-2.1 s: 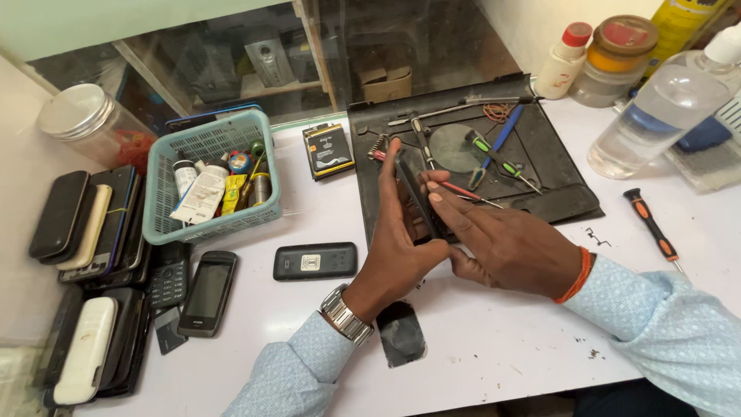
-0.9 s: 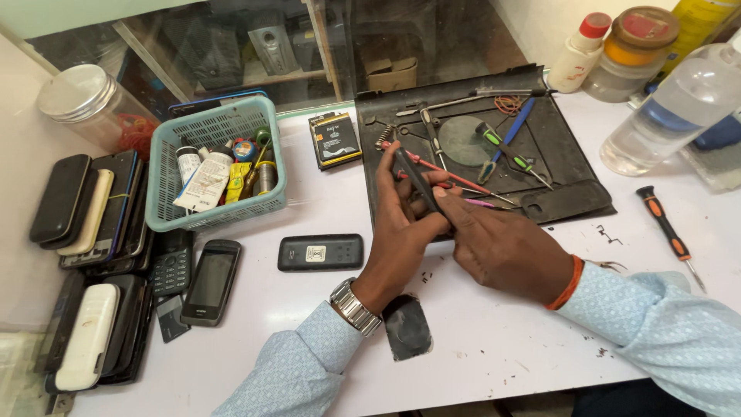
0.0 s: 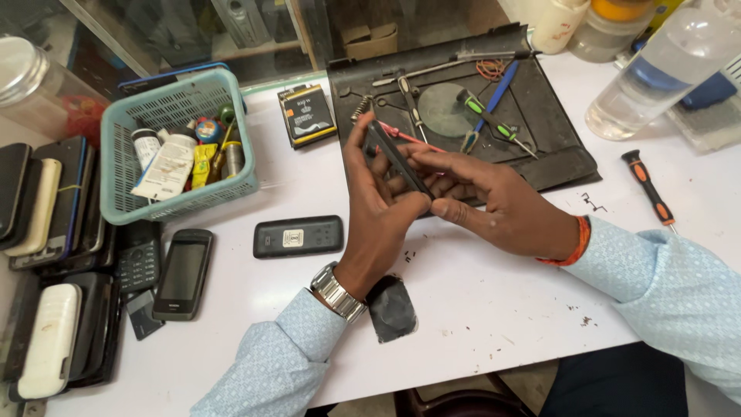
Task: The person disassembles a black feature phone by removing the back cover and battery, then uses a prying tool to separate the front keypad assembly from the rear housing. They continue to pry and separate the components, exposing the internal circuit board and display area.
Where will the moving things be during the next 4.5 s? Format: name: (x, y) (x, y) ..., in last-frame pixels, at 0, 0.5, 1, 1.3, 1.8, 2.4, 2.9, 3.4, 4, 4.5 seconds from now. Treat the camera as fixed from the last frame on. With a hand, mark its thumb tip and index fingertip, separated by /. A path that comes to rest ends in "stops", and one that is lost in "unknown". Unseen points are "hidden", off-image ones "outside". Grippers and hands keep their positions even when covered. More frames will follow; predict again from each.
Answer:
black keypad feature phone: (399, 162) (399, 171) (399, 169) (402, 169) (393, 158) (392, 157) (401, 156) (400, 162) (389, 150) (398, 145)
left hand: (420, 199)/(370, 113) (422, 194)/(381, 130) (408, 185)/(384, 128) (393, 187)/(403, 145) (395, 188)/(375, 114) (406, 191)/(363, 106) (411, 191)/(374, 106) (427, 172)/(370, 122) (413, 160)/(372, 115) (424, 157)/(370, 111)
right hand: (435, 213)/(414, 157) (436, 221)/(421, 169) (434, 200)/(420, 168) (448, 194)/(426, 161) (437, 199)/(430, 164) (441, 198)/(421, 185) (448, 192)/(423, 153) (426, 222)/(415, 152) (501, 331)/(494, 307) (514, 365)/(505, 339)

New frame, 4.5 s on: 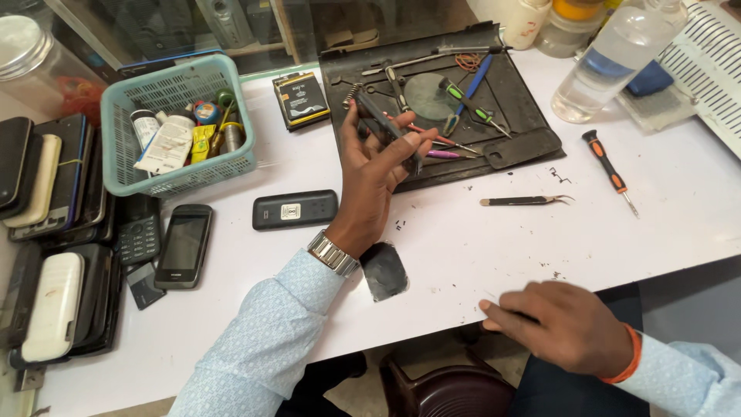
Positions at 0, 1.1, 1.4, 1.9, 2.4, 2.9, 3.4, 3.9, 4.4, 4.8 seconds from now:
black keypad feature phone: (386, 130) (387, 130) (389, 129) (400, 134) (429, 146) (430, 147) (438, 135) (437, 128) (440, 122) (439, 118)
left hand: (410, 139)/(358, 100) (415, 142)/(374, 102) (415, 142)/(367, 103) (418, 143)/(394, 107) (422, 161)/(433, 116) (435, 186)/(407, 100) (449, 191)/(402, 100) (423, 194)/(414, 118) (418, 185)/(417, 116) (418, 182)/(418, 118)
right hand: (496, 332)/(487, 307) (503, 258)/(486, 260) (494, 261)/(477, 246) (434, 206)/(409, 99) (432, 216)/(407, 119) (435, 216)/(410, 113) (448, 211)/(426, 95) (434, 200)/(422, 99) (430, 186)/(422, 96) (437, 176)/(426, 91)

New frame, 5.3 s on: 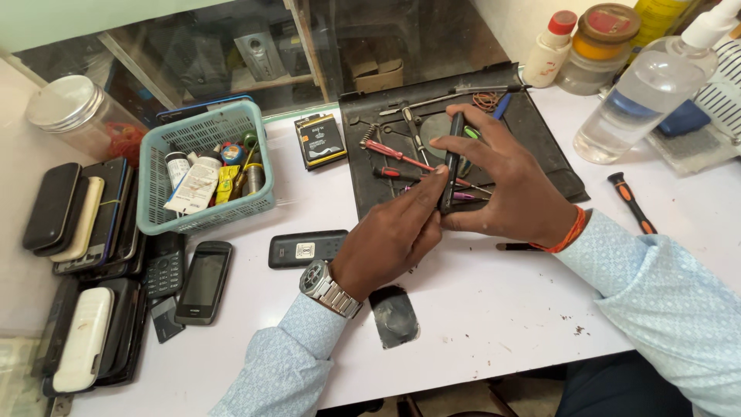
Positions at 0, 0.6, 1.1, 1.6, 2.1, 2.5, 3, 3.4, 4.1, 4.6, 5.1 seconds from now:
black keypad feature phone: (452, 162) (455, 158) (454, 159) (452, 160) (456, 155) (457, 165) (450, 180) (448, 180) (439, 185) (427, 178) (423, 178)
left hand: (435, 218)/(444, 164) (441, 216)/(445, 167) (441, 211)/(441, 165) (441, 215)/(436, 164) (442, 213)/(440, 166) (455, 220)/(449, 178) (449, 234)/(431, 155) (446, 226)/(440, 161) (444, 233)/(426, 150) (438, 215)/(407, 142) (436, 215)/(406, 140)
right hand: (441, 223)/(436, 145) (443, 212)/(442, 138) (441, 211)/(445, 137) (439, 213)/(444, 137) (458, 166)/(459, 108) (461, 164)/(453, 120) (444, 198)/(441, 130) (444, 201)/(440, 131) (437, 224)/(429, 140) (453, 230)/(427, 132) (437, 232)/(422, 150)

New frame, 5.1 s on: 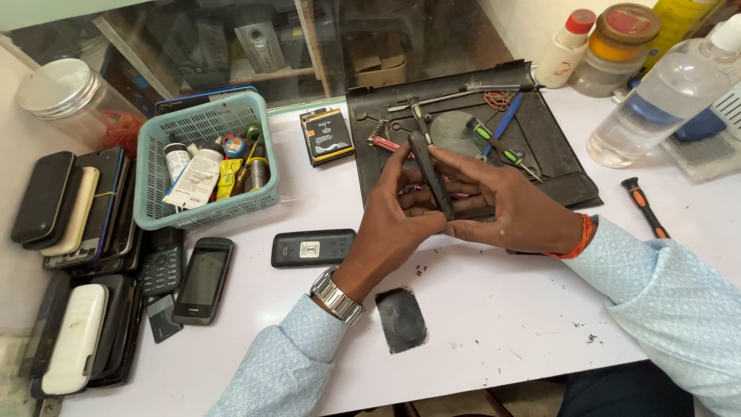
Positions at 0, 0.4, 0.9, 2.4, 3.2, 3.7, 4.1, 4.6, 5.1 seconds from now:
black keypad feature phone: (431, 177) (440, 195) (439, 184) (363, 155) (390, 173) (396, 177) (400, 179) stops
thin black prying card: (402, 320) (402, 320) (402, 320) (409, 294) (458, 196) (458, 197) (466, 199) (464, 187) (461, 194)
left hand: (443, 216)/(414, 138) (442, 214)/(435, 152) (451, 204)/(444, 164) (361, 151)/(370, 133) (385, 163)/(385, 150) (393, 165)/(391, 152) (397, 164)/(378, 145) (388, 163)/(394, 164) (374, 159)/(402, 170)
right hand: (444, 233)/(430, 149) (458, 214)/(433, 144) (451, 197)/(438, 146) (415, 333)/(403, 268) (457, 204)/(464, 187) (453, 201)/(460, 188) (454, 200)/(460, 187) (459, 187)/(470, 179) (453, 193)/(457, 182)

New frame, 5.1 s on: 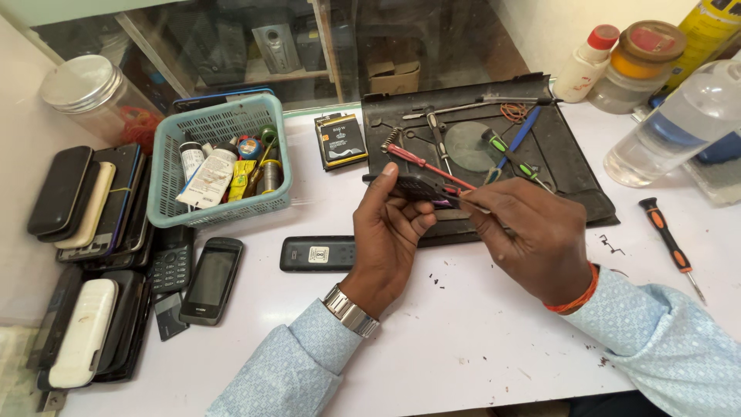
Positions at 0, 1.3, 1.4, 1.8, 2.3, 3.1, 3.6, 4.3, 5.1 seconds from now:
black keypad feature phone: (413, 189) (425, 187) (427, 187) (430, 191) (430, 191) (433, 195) (432, 199) (434, 204) (438, 197)
thin black prying card: (475, 206) (479, 187) (469, 196) (475, 196) (476, 206) (490, 196) (487, 201) (497, 199) (490, 207)
left hand: (387, 167)/(414, 179) (432, 190)/(431, 171) (434, 190)/(432, 168) (437, 190)/(440, 167) (422, 183)/(438, 172) (426, 187)/(439, 172) (423, 186)/(442, 184) (424, 189)/(434, 209) (454, 233)/(422, 161)
right hand: (465, 205)/(470, 194) (477, 190)/(475, 150) (468, 199)/(468, 156) (471, 193)/(474, 162) (472, 195)/(463, 205) (477, 183)/(469, 193) (477, 187)/(470, 200) (482, 184)/(484, 207) (472, 196)/(471, 213)

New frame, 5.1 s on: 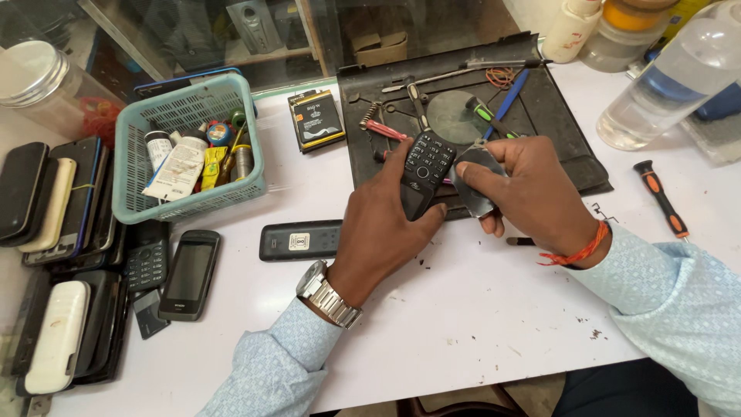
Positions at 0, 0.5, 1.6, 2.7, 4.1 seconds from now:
black keypad feature phone: (424, 174) (415, 174) (406, 186) (405, 192) (399, 200)
thin black prying card: (478, 181) (466, 156) (446, 207) (444, 184) (456, 223)
left hand: (443, 210)/(406, 136) (431, 202)/(417, 148) (387, 161)/(422, 135) (366, 152)/(405, 158) (359, 153)/(396, 178)
right hand: (459, 170)/(459, 188) (475, 191)/(446, 136) (449, 191)/(444, 182) (439, 201)/(431, 173) (443, 228)/(442, 228)

